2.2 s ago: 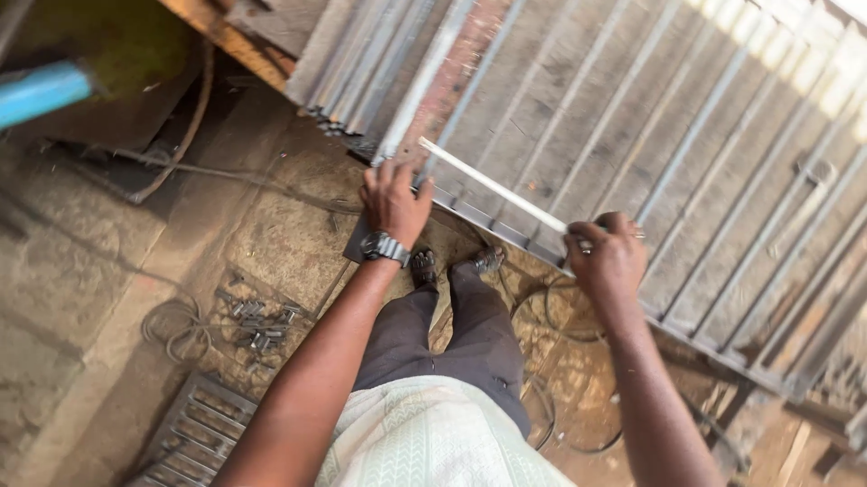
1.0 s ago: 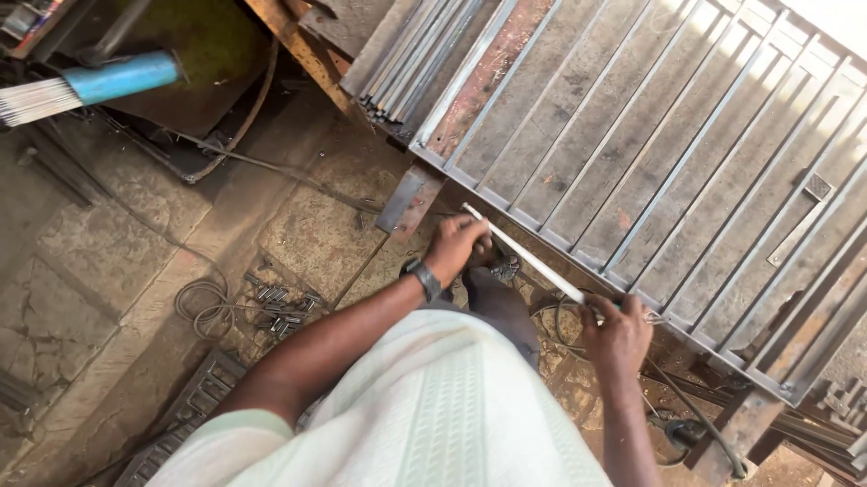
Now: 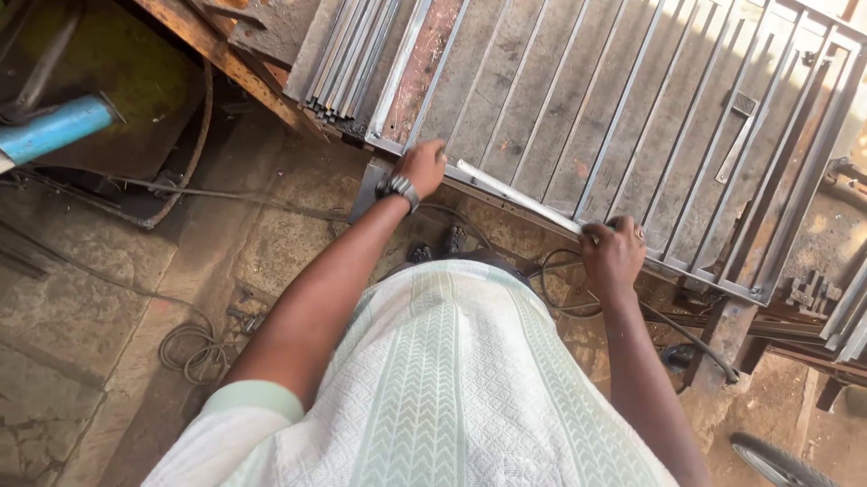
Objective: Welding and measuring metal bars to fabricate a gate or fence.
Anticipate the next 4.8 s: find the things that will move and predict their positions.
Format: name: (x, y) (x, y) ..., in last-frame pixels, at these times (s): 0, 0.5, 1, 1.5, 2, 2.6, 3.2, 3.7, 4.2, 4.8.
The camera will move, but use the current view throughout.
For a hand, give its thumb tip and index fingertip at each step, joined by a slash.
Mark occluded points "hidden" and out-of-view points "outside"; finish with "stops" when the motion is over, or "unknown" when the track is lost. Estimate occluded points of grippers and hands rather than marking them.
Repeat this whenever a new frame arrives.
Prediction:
green tape measure: (583, 230) (580, 215) (576, 211) (582, 216) (636, 223) (627, 216) (634, 217) (552, 153) (531, 147) (532, 146)
left hand: (444, 156)/(443, 145) (439, 160)/(443, 149) (441, 161)/(444, 147) (444, 164)/(448, 150) (493, 168)/(491, 151) (487, 173)/(487, 161) (485, 175)/(484, 162) (480, 178)/(484, 172) (480, 177)/(484, 171) (480, 177)/(484, 163)
right hand: (581, 236)/(586, 230) (581, 221)/(584, 213) (575, 218)/(578, 210) (580, 222)/(584, 215) (633, 229)/(636, 220) (620, 223)/(624, 217) (629, 224)/(632, 215) (547, 159)/(551, 153) (530, 152)/(535, 147) (529, 154)/(532, 150)

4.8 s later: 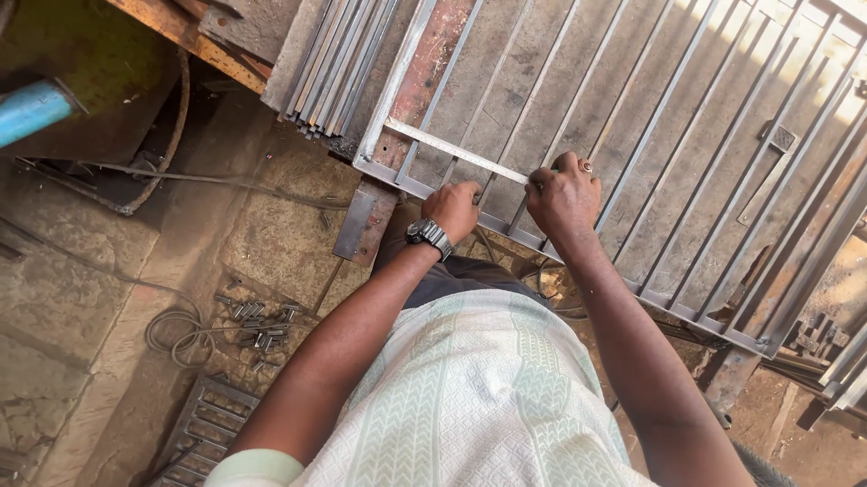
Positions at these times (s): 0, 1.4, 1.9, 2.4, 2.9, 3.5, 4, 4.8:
green tape measure: (532, 180) (591, 240) (562, 219) (563, 218) (547, 207) (525, 197) (525, 199) (593, 227)
left hand: (474, 207)/(479, 190) (447, 194)/(439, 177) (417, 172)/(405, 163) (418, 170)/(406, 165) (411, 170)/(401, 165) (413, 170)/(399, 167) (413, 170)/(402, 169) (421, 176)/(402, 151)
right hand: (529, 188)/(533, 183) (587, 245)/(592, 236) (558, 226)/(563, 217) (560, 227)/(565, 220) (546, 214)/(550, 205) (525, 206)/(529, 199) (525, 208)/(529, 199) (588, 231)/(594, 223)

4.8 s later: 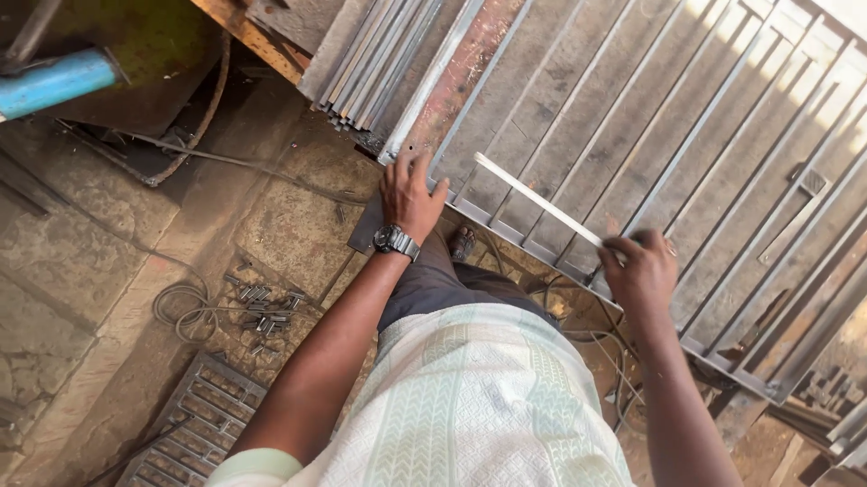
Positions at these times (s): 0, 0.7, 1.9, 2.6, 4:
green tape measure: (606, 246) (629, 289) (596, 263) (607, 267) (565, 239)
left hand: (442, 180)/(426, 155) (492, 227)/(484, 218) (467, 198)/(457, 193) (464, 196)/(450, 180) (423, 180)/(416, 176)
right hand: (600, 250)/(607, 242) (621, 298)/(626, 288) (595, 273)/(597, 263) (599, 272)/(604, 262) (561, 246)/(566, 239)

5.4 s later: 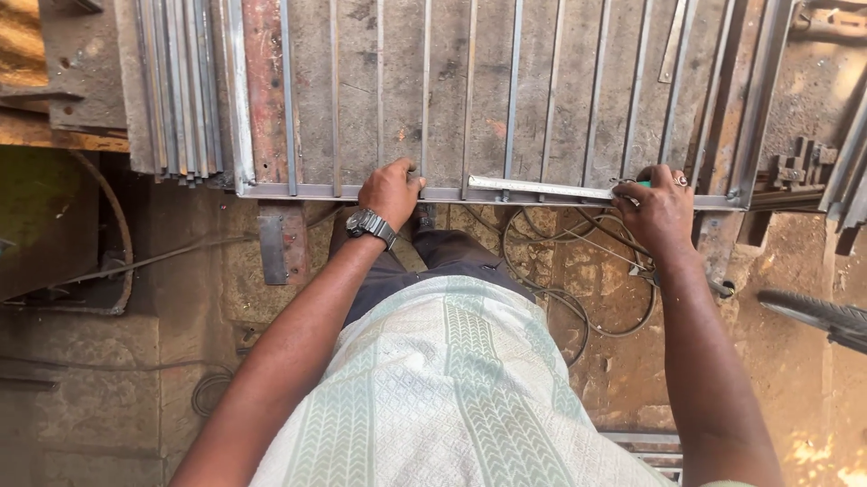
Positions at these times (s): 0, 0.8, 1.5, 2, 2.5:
green tape measure: (620, 192) (611, 184) (577, 180) (577, 169) (545, 168)
left hand: (423, 181)/(415, 169) (421, 183)/(412, 171) (417, 187)/(414, 171) (415, 196)/(408, 182) (387, 189)/(379, 181)
right hand: (614, 202)/(618, 192) (603, 193)/(607, 185) (571, 190)/(573, 180) (567, 179)/(568, 169) (541, 179)/(543, 170)

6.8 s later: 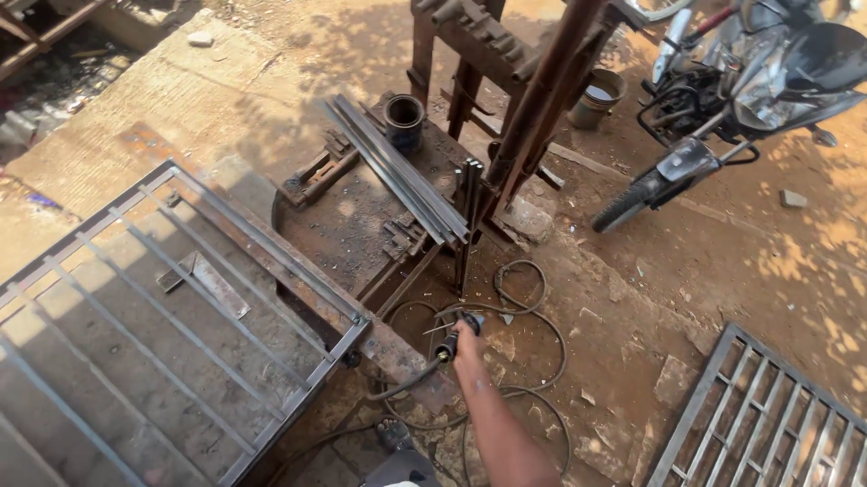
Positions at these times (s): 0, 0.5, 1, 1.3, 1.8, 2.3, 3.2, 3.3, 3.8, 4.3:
welding electrode holder with rod: (458, 337) (484, 307) (301, 448) outside outside outside outside outside outside outside
right hand: (455, 325)/(459, 328) (460, 290)/(448, 284) (315, 373)/(302, 337) outside outside outside outside outside outside outside

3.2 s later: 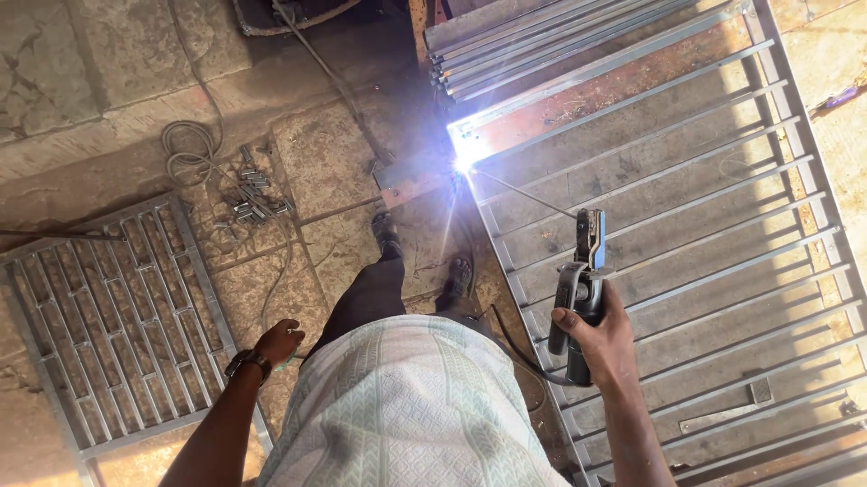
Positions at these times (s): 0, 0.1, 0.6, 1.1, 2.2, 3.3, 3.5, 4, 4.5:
welding electrode holder with rod: (583, 298) (582, 298) (578, 299) (579, 292) (589, 331) (612, 354) (613, 362) (606, 350) (612, 343)
left hand: (304, 334)/(295, 324) (304, 334)/(295, 324) (304, 332)/(297, 323) (307, 330)/(300, 321) (310, 323)/(302, 312) (319, 305)/(312, 293) (325, 297)/(318, 285) stops
right hand: (555, 311)/(576, 292) (555, 311)/(576, 293) (545, 314)/(576, 290) (552, 310)/(577, 291) (564, 347)/(586, 327) (590, 374)/(607, 355) (589, 380)/(611, 358) (580, 370)/(613, 345) (589, 364)/(620, 337)

